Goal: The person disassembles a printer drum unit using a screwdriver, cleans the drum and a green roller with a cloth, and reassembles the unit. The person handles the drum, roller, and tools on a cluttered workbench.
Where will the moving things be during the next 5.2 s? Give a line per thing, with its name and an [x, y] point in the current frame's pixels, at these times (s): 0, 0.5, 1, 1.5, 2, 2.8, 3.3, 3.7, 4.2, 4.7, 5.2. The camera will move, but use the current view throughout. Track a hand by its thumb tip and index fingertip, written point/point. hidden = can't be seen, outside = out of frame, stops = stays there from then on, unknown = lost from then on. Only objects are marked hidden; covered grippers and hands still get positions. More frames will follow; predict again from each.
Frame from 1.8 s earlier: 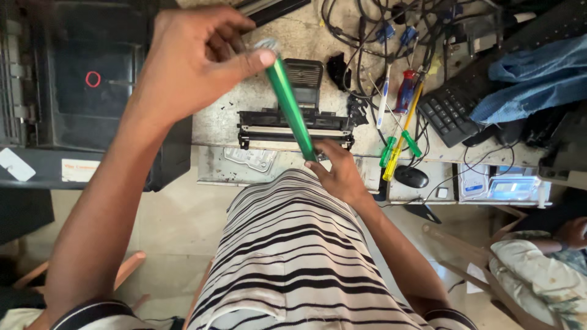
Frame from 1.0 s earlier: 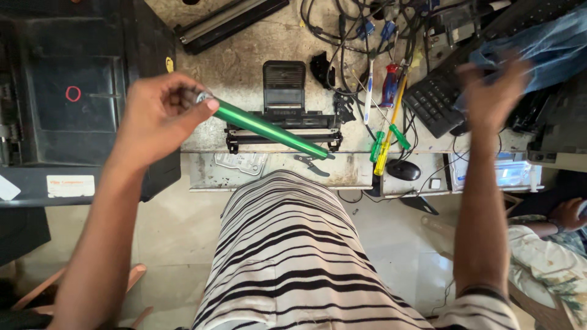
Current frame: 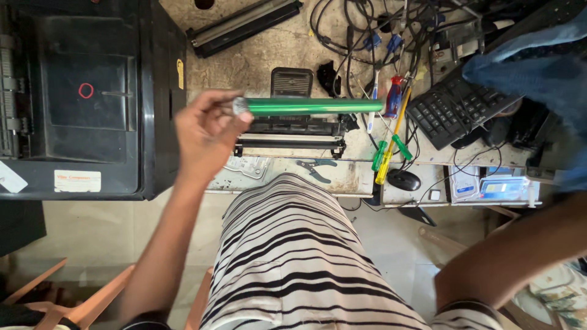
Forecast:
green imaging drum: [310, 105] [364, 114] [430, 141] [382, 115] [324, 134] [360, 129] [302, 121] [350, 120] [337, 129] [301, 159] [298, 159]
blue cloth: [546, 78] [386, 103] [375, 121] [359, 137] [400, 144] [411, 103] [479, 108] [448, 108] stops
left hand: [247, 115]/[238, 94] [288, 150]/[276, 124] [293, 140]/[287, 117] [309, 147]/[298, 129] [225, 135]/[219, 120] [256, 149]/[251, 129] [235, 143]/[219, 120] [343, 139]/[348, 102] [243, 110]/[229, 92] [237, 152]/[233, 136] [242, 154]/[235, 135]
right hand: [579, 123]/outside [331, 142]/[333, 118] [358, 159]/[367, 117] [334, 156]/[322, 147] [426, 148]/[421, 154] [341, 136]/[345, 126] [533, 75]/[586, 54] [362, 154]/[391, 112] [430, 131]/[429, 121] [363, 163]/[359, 159] [356, 161]/[349, 157]

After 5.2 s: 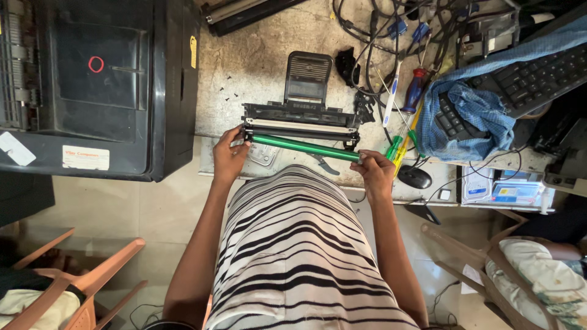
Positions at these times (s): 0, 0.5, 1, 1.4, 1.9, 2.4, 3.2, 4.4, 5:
green imaging drum: [306, 148] [307, 148] [308, 148] [309, 147] [308, 145] [325, 72] [299, 29] [289, 46] [289, 46]
left hand: [251, 139]/[245, 119] [256, 143]/[245, 122] [257, 143]/[245, 121] [256, 142]/[245, 121] [255, 142]/[246, 122] [252, 137]/[241, 119] [234, 157]/[223, 143] [249, 130]/[248, 114] [247, 131]/[250, 115]
right hand: [366, 154]/[359, 150] [367, 158]/[361, 151] [366, 158]/[363, 152] [366, 156]/[363, 149] [365, 154]/[364, 145] [400, 75]/[399, 73] [350, 15]/outside [286, 144]/[284, 136] [290, 141]/[280, 130]

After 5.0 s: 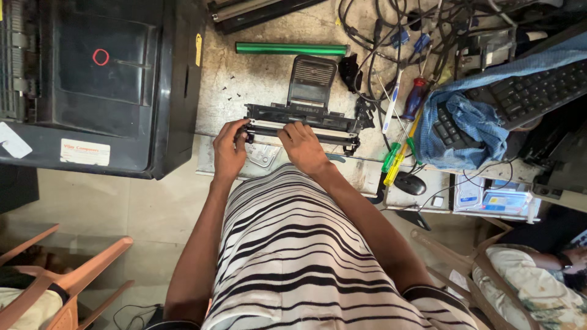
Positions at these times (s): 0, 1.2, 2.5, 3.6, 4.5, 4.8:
green imaging drum: [292, 49] [292, 49] [295, 53] [307, 145] [298, 141] [298, 141]
thin black roller: [301, 135] [271, 115] [294, 36] stops
right hand: [288, 143]/[279, 131] [261, 123]/[250, 110] [311, 20]/[312, 16] [364, 157]/[359, 141] [349, 155]/[347, 142] [347, 154]/[346, 142]

